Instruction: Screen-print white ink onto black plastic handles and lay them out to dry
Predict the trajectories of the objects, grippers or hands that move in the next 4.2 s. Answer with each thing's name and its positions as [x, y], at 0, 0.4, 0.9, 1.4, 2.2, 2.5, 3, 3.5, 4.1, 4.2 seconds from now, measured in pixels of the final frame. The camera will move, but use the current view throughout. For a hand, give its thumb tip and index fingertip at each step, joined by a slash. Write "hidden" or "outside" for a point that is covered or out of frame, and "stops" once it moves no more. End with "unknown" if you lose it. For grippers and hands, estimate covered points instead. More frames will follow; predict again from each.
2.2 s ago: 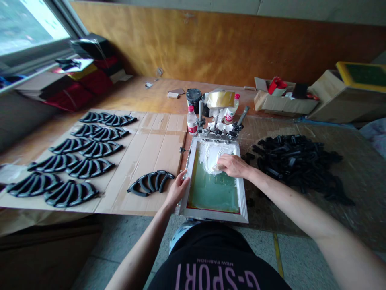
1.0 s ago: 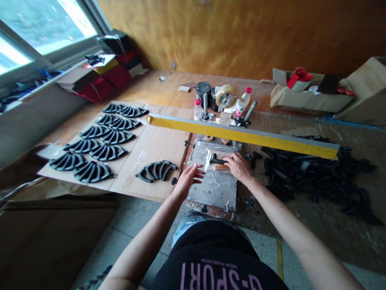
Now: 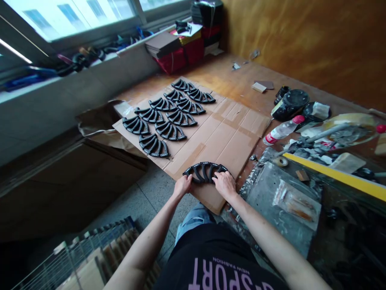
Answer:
bunch of black plastic handles: [203, 172] [204, 166] [204, 165] [204, 164] [204, 158] [205, 156] [209, 149] [215, 139] stops
black plastic handle: [222, 171] [222, 171] [222, 170] [222, 169] [229, 179] stops
left hand: [192, 175]/[191, 183] [192, 164]/[192, 171] [201, 169]/[201, 165] [210, 172]/[202, 167] [209, 166]/[202, 159] [210, 169]/[206, 156] [212, 159]/[210, 152] [220, 151]/[216, 146] [219, 151]/[215, 141] [218, 150]/[215, 142]
right hand: [213, 179]/[214, 176] [214, 178]/[216, 175] [213, 176]/[214, 172] [215, 172]/[217, 168] [213, 171]/[216, 165] [213, 173]/[214, 166] [213, 176]/[213, 173] stops

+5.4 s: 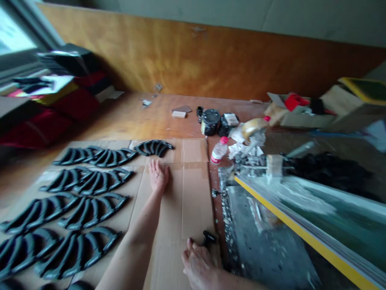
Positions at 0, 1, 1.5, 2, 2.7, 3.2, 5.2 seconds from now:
screen printing frame: [314, 213] [314, 213] [314, 213] [358, 239] [283, 242] [293, 250] [348, 279]
small wooden squeegee: [274, 167] [274, 167] [274, 167] [274, 167] [283, 214] [301, 228] [313, 190]
black plastic handle: hidden [358, 243] [290, 222] hidden hidden hidden hidden
left hand: [167, 168]/[158, 161] [213, 227]/[198, 220] [241, 234]/[229, 222] [303, 248]/[287, 225] [258, 248]/[240, 229] [265, 253]/[242, 229] [284, 254]/[268, 233]
right hand: [188, 269]/[185, 256] [336, 221]/[320, 209] [292, 217]/[287, 215] [310, 200]/[302, 198] [289, 214]/[283, 216] [289, 223]/[284, 219] [317, 202]/[306, 199]

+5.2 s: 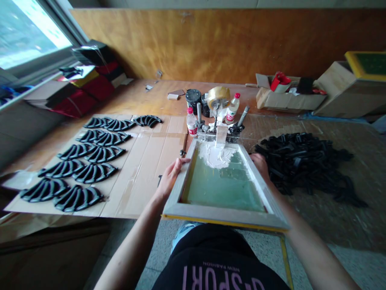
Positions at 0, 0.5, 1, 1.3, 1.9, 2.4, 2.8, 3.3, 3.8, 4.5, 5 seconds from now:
screen printing frame: [220, 181] [215, 182] [216, 183] [219, 184] [236, 148] [236, 148] [236, 148] [235, 145] [218, 185] [215, 183] [217, 186]
small wooden squeegee: [221, 135] [215, 164] [218, 168] [222, 138] [226, 132] [226, 132] [226, 132] [226, 132] [226, 132] [217, 167] [222, 139]
black plastic handle: hidden hidden hidden hidden [198, 175] hidden hidden hidden [153, 185] stops
black plastic handle: hidden hidden hidden hidden hidden [247, 161] [248, 161] [219, 167] hidden hidden hidden
left hand: [181, 161]/[189, 162] [191, 177]/[187, 169] [191, 176]/[186, 168] [184, 167]/[188, 164] [203, 177]/[208, 184] unknown
right hand: [250, 158]/[245, 158] [221, 163]/[218, 165] [217, 168]/[214, 167] [230, 139]/[230, 128] [213, 181]/[212, 179] [251, 162]/[252, 160] [248, 164]/[248, 162] [225, 170]/[220, 166] unknown

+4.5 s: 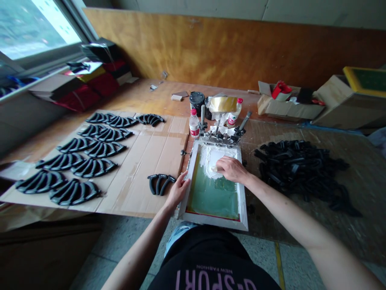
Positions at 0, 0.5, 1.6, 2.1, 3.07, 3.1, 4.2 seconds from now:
screen printing frame: [214, 184] [218, 186] [235, 149] [235, 149] [214, 183] [214, 183] [241, 145]
small wooden squeegee: [219, 168] [224, 141] [225, 131] [225, 131] [219, 156] [218, 160] [226, 131]
black plastic handle: hidden hidden [269, 173] [224, 168] hidden hidden [138, 190]
left hand: [189, 180]/[188, 173] [184, 169]/[189, 167] unknown
right hand: [218, 172]/[217, 173] [229, 142]/[229, 132] [273, 175]/[271, 172] [229, 171]/[225, 167] [219, 159]/[218, 159] [220, 162]/[218, 163] [237, 158]/[237, 154]

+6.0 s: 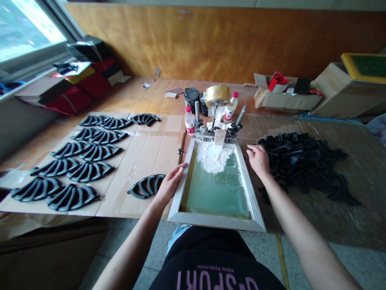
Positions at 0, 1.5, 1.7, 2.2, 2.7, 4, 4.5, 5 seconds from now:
screen printing frame: [215, 182] [235, 146] [235, 135] stops
black plastic handle: [166, 183] [166, 183] [166, 183] [166, 183] [159, 175] [150, 131] stops
black plastic handle: [159, 183] [159, 183] [159, 183] [159, 183] [151, 175] [145, 130] stops
black plastic handle: [151, 184] [151, 184] [151, 184] [151, 184] [140, 177] [138, 129] stops
black plastic handle: [143, 187] [143, 187] [143, 187] [143, 187] [135, 180] [133, 129] stops
black plastic handle: [135, 191] [135, 191] [135, 191] [135, 191] [124, 184] [126, 131] stops
black plastic handle: hidden [218, 167] [214, 167] [161, 185] [170, 179] [170, 179] [164, 186] [165, 184]
left hand: [183, 168]/[186, 164] [169, 137]/[185, 138] [183, 155]/[191, 154] [138, 198]/[150, 202] [127, 186]/[131, 191] [147, 137]/[143, 134] unknown

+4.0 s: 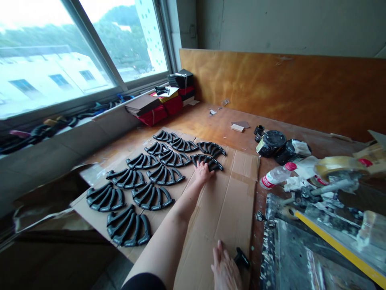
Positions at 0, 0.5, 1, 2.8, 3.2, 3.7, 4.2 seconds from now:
screen printing frame: [344, 246] [344, 246] [344, 246] outside outside outside outside
small wooden squeegee: [373, 231] [373, 231] [373, 231] [373, 231] outside outside outside
black plastic handle: [241, 259] [234, 269] [232, 262] [232, 262] [232, 262] [232, 262] hidden
right hand: [221, 268]/[213, 248] [254, 276]/[247, 272] outside outside outside outside outside/[369, 286]

